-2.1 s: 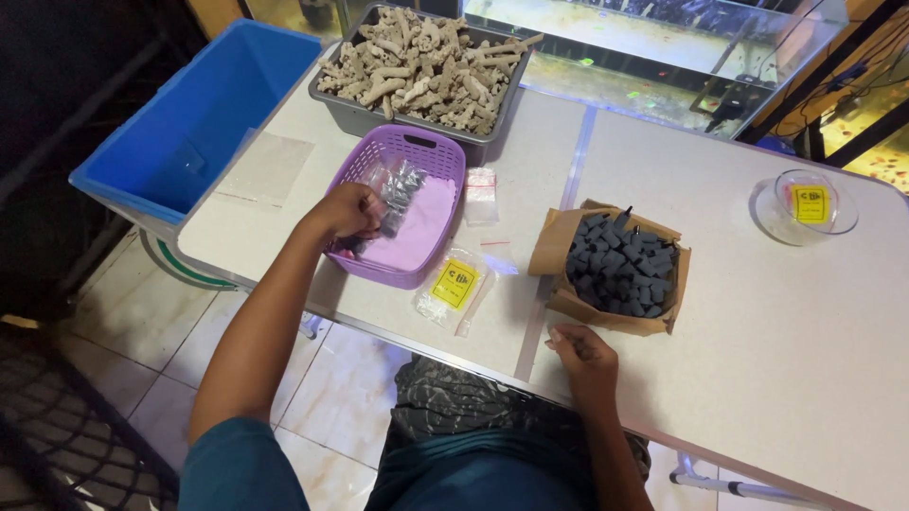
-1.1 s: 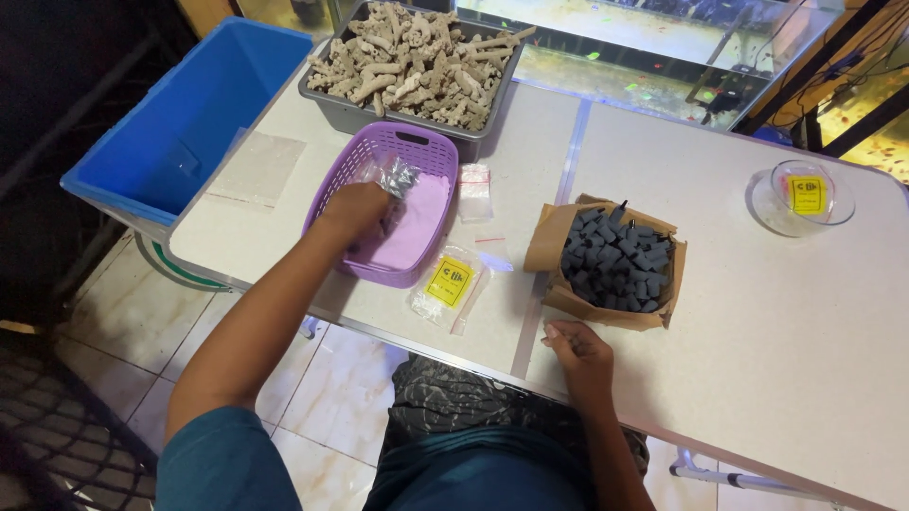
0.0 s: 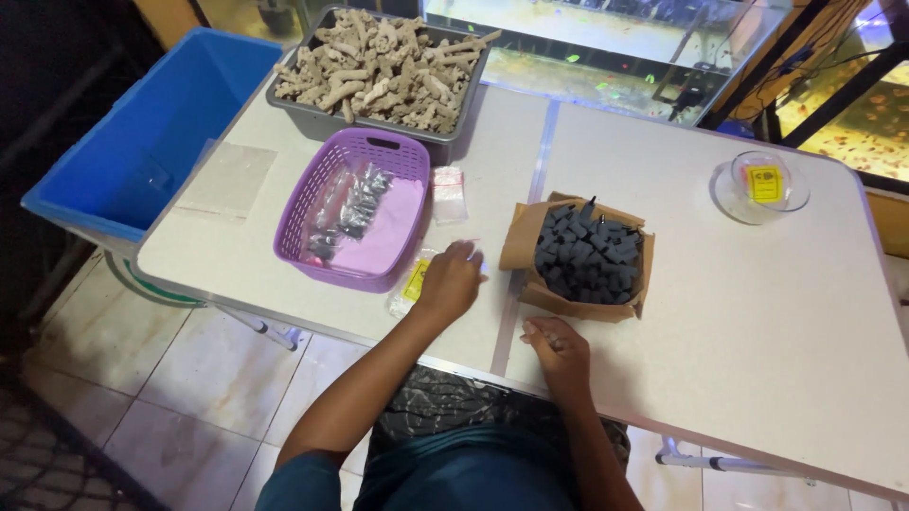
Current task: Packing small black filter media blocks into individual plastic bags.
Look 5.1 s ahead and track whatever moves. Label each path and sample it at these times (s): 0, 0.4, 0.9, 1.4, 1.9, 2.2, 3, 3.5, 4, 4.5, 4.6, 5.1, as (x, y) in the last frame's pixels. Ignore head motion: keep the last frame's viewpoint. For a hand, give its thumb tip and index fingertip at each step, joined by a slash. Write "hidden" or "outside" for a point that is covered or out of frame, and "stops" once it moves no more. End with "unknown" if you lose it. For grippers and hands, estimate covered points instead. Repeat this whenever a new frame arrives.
small clear zip bag with red seal: (479, 258) (525, 304) (529, 308) (521, 317) (533, 328) (535, 326) (534, 319) (530, 320) (532, 323) (532, 322) (531, 322) (524, 320)
left hand: (482, 278)/(480, 257) (518, 300)/(524, 298) (524, 298)/(531, 293) (511, 292)/(507, 284) (545, 345)/(525, 330) (545, 342)/(534, 327) (530, 326)/(536, 320) (534, 325)/(528, 321) (533, 323)/(536, 318) stops
right hand: (525, 322)/(527, 318) (536, 322)/(542, 302) (533, 324)/(538, 304) (532, 326)/(544, 308) (535, 326)/(551, 307) (534, 322)/(545, 319) (536, 319)/(540, 310) (528, 321)/(526, 308) (531, 331)/(534, 308) (542, 338)/(542, 315) (540, 337)/(542, 314) (533, 328)/(531, 320)

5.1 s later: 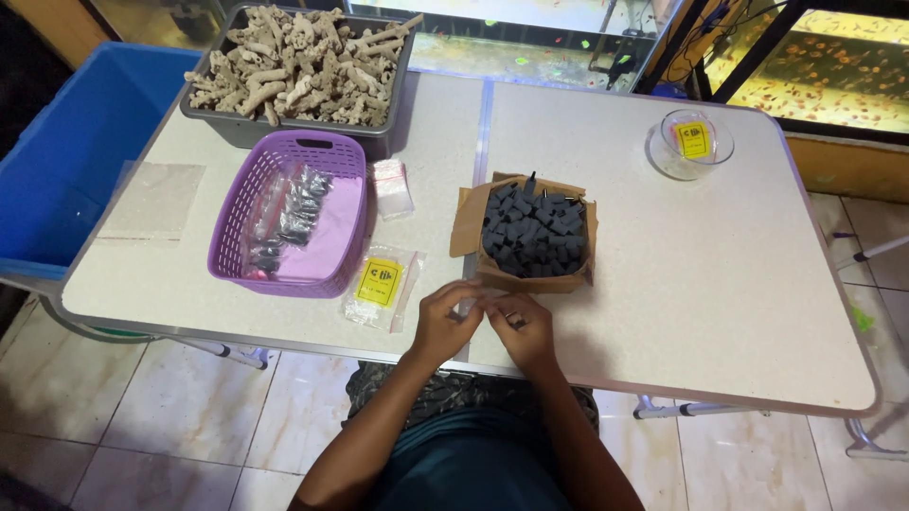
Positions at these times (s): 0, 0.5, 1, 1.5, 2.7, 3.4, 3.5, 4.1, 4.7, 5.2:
left hand: (480, 304)/(487, 294) (484, 295)/(476, 273) (473, 286)/(480, 277) (472, 288)/(482, 278) (476, 293)/(489, 289) (505, 334)/(501, 291) (507, 335)/(500, 294) (500, 327)/(498, 294) (501, 322)/(495, 287) (505, 312)/(492, 281)
right hand: (490, 307)/(488, 300) (504, 301)/(500, 301) (498, 300)/(505, 296) (493, 301)/(497, 297) (498, 303)/(495, 303) (501, 311)/(496, 316) (500, 307)/(497, 319) (501, 302)/(496, 313) (517, 272)/(522, 269) (516, 248)/(519, 246)

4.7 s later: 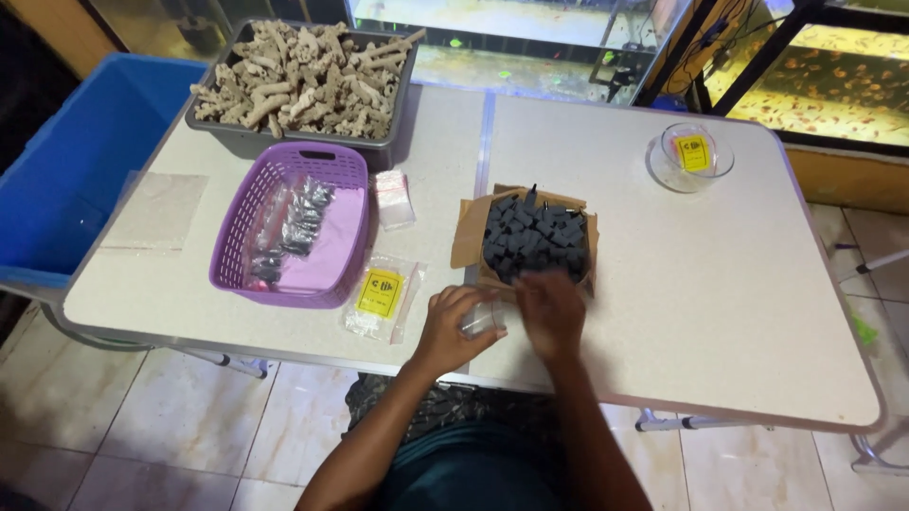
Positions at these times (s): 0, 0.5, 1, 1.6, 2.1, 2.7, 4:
small clear zip bag with red seal: (481, 318) (481, 308) (483, 296) (480, 300) (475, 295) (494, 290) (494, 298)
small black filter media block: hidden (519, 260) (543, 269) (495, 285) (469, 302) (489, 298) (494, 303)
left hand: (501, 334)/(495, 299) (505, 324)/(491, 293) (506, 308)/(493, 272) (507, 306)/(496, 272) (502, 303)/(482, 267) (500, 302)/(494, 282) (492, 306)/(496, 293)
right hand: (517, 283)/(522, 280) (516, 260)/(519, 257) (549, 265)/(544, 268) (506, 287)/(507, 292) (476, 321)/(481, 314) (497, 305)/(504, 287) (496, 308)/(501, 291)

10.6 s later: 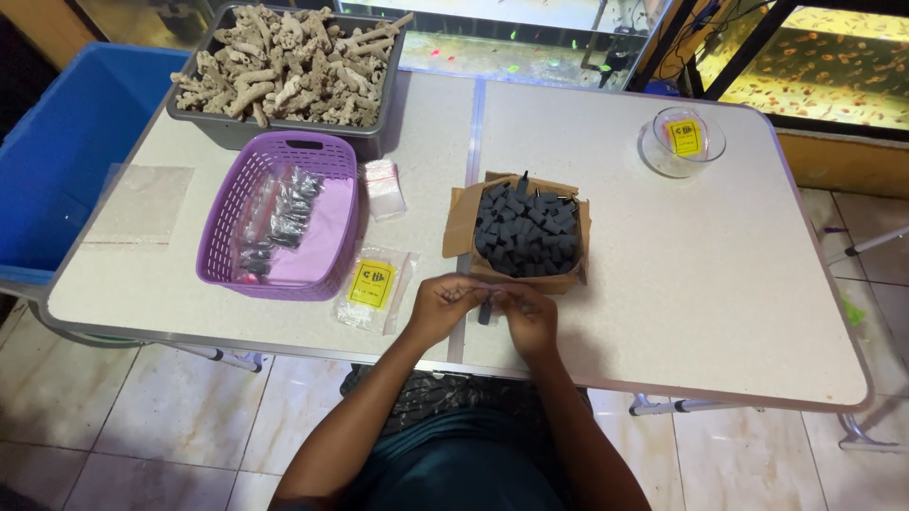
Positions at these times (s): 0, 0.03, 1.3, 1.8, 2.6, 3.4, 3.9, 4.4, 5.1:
small clear zip bag with red seal: (487, 298) (487, 299) (487, 303) (487, 301) (481, 284) (484, 291) (481, 282) (468, 281) (253, 223)
small black filter media block: (484, 312) (485, 313) (485, 317) (486, 315) (482, 294) (482, 304) (483, 292) (472, 293) (260, 244)
left hand: (488, 291)/(489, 283) (488, 291)/(489, 284) (489, 292)/(489, 292) (488, 291)/(491, 290) (486, 286)/(483, 270) (479, 286)/(482, 284) (475, 281)/(481, 279) (470, 278)/(468, 269) (259, 249)/(264, 228)
right hand: (492, 292)/(492, 288) (492, 291)/(492, 287) (491, 288)/(487, 289) (493, 289)/(491, 289) (477, 303)/(483, 290) (479, 297)/(483, 293) (483, 298)/(489, 280) (476, 303)/(484, 282) (484, 299)/(488, 289)

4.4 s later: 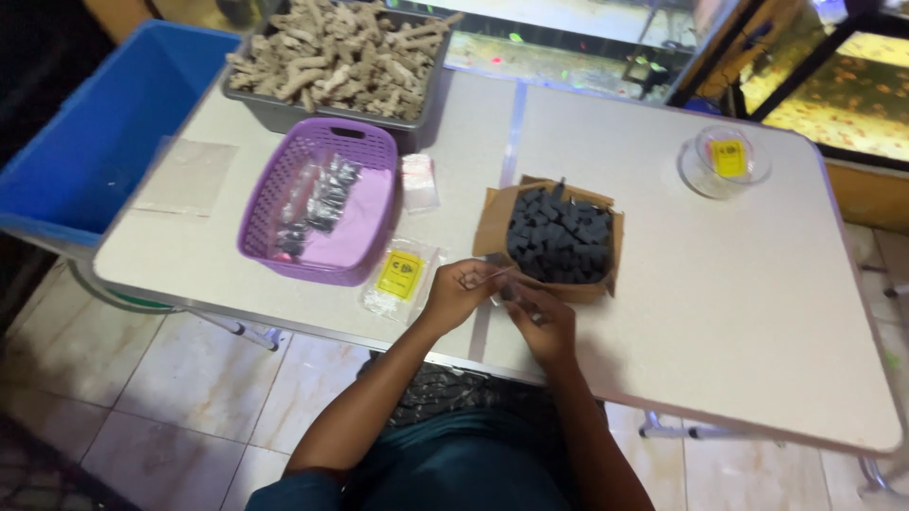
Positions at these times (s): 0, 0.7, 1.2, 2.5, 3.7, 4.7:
small clear zip bag with red seal: (503, 281) (299, 203) (303, 216) (316, 226) (296, 235) (296, 235)
small black filter media block: (506, 292) (304, 224) (305, 235) (319, 235) (298, 244) (298, 244)
left hand: (504, 278)/(501, 269) (301, 229)/(307, 210) (303, 228)/(300, 204) (305, 227)/(315, 229) (441, 250)/(441, 250) (434, 220)/(435, 224)

